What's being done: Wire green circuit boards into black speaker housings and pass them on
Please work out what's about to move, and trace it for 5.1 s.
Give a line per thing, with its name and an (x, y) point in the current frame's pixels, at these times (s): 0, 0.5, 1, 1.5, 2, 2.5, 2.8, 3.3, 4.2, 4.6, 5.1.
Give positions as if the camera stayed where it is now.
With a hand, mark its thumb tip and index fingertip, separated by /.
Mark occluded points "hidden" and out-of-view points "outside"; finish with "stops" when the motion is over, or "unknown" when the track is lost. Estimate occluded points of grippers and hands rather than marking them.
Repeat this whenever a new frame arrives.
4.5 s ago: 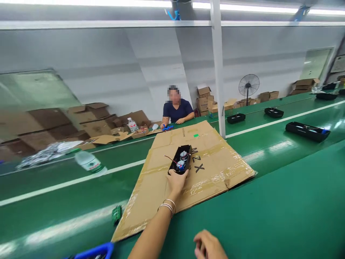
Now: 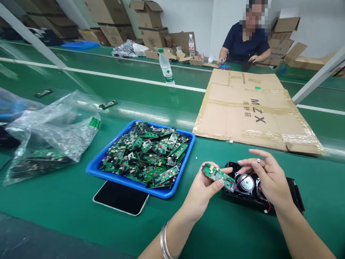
green circuit board: (218, 177) (218, 175) (221, 181) (224, 179) (225, 179) (230, 179) (230, 188) (253, 187) (256, 182) (255, 180) (258, 184)
left hand: (225, 179)/(218, 170) (219, 178)/(218, 166) (223, 189)/(223, 171) (222, 189)/(222, 171) (224, 193)/(224, 173) (222, 186)/(215, 159) (238, 191)/(234, 177) (259, 193)/(257, 183) (260, 189)/(261, 180) (259, 187)/(260, 176) (258, 191)/(264, 179)
right hand: (253, 161)/(250, 155) (238, 179)/(233, 180) (232, 186)/(226, 185) (232, 185)/(228, 185) (233, 181)/(228, 182) (234, 173)/(230, 178) (253, 180)/(243, 174) (274, 197)/(267, 199) (267, 195)/(264, 197) (267, 194)/(260, 193) (263, 193)/(262, 199)

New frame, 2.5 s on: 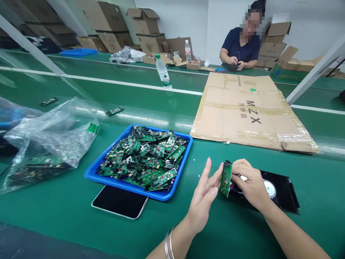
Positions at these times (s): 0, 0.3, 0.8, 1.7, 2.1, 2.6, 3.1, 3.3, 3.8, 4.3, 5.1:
green circuit board: (226, 178) (227, 187) (248, 186) (251, 181) (251, 179) (254, 183) (259, 187) (259, 188) (259, 189) (254, 182) (253, 181)
left hand: (218, 185)/(212, 160) (234, 190)/(230, 176) (254, 191)/(252, 182) (256, 187)/(257, 179) (255, 186)/(256, 175) (254, 190)/(260, 178) (254, 192)/(264, 184) (254, 191)/(266, 186) (256, 190)/(271, 185) (254, 185)/(258, 177) (253, 187)/(258, 177)
right hand: (230, 173)/(226, 178) (247, 179)/(238, 173) (269, 195)/(263, 198) (263, 193)/(261, 196) (263, 192)/(256, 191) (260, 191)/(259, 197) (262, 190)/(258, 196) (263, 190)/(259, 191) (260, 192)/(256, 190) (263, 189)/(261, 180) (261, 189)/(257, 190)

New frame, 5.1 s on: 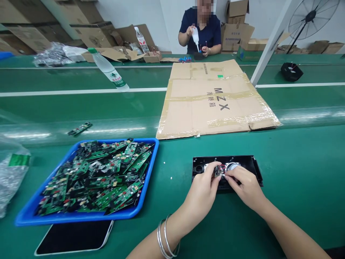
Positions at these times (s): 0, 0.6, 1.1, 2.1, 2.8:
green circuit board: (219, 171) (221, 173) (221, 175) (209, 175) (218, 176)
left hand: (219, 177)/(223, 166) (220, 179)/(227, 168) (219, 179)/(230, 174) (219, 180)/(208, 178) (214, 166)/(207, 182)
right hand: (227, 177)/(225, 178) (228, 178)/(225, 181) (227, 178)/(226, 176) (236, 172)/(235, 161) (230, 180)/(229, 156)

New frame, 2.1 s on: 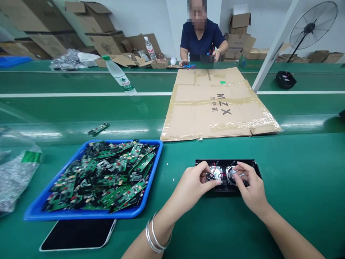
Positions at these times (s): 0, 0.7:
green circuit board: (211, 177) (220, 178)
left hand: (221, 181)/(211, 179) (217, 168)/(210, 183)
right hand: (237, 175)/(237, 164) (232, 182)/(231, 159)

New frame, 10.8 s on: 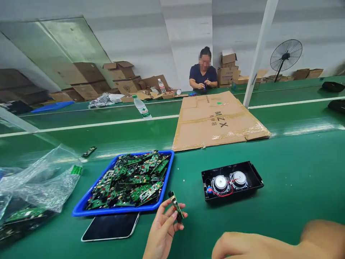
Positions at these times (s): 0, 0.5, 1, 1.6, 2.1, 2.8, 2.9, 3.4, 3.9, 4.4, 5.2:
green circuit board: (176, 206) (186, 200) (191, 196) (196, 197) (201, 201) (202, 201) (201, 199) (199, 196) (204, 198) (204, 203) (215, 216)
left hand: (181, 209)/(174, 199) (188, 200)/(181, 189) (192, 199)/(187, 189) (199, 209)/(195, 190) (189, 204)/(188, 192) (198, 212)/(195, 190) (197, 207)/(195, 192) (197, 194)/(201, 187) (204, 203)/(209, 194) (205, 210)/(209, 195) (218, 211)/(213, 208)

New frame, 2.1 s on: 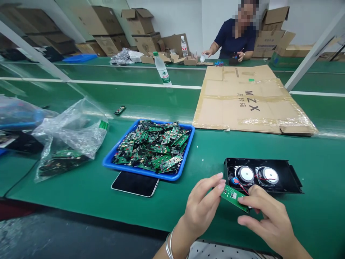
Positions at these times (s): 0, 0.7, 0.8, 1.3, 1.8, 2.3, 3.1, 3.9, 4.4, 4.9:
green circuit board: (234, 198) (234, 197) (233, 194) (226, 187) (232, 190) (233, 197) (242, 212) (252, 173) (254, 171) (254, 175)
left hand: (215, 194)/(225, 188) (233, 211)/(227, 183) (231, 204)/(228, 186) (226, 186)/(228, 177) (233, 198)/(238, 187) (234, 205)/(239, 189) (248, 210)/(238, 202) (256, 178)/(249, 172) (255, 176)/(254, 170) (254, 178)/(259, 171)
right hand: (241, 217)/(239, 204) (246, 193)/(243, 198) (243, 194)/(240, 195) (253, 195)/(247, 194) (241, 201)/(236, 202) (246, 210)/(236, 207) (278, 188)/(277, 180) (261, 175)/(256, 175) (262, 180)/(258, 183) (259, 179)/(254, 181)

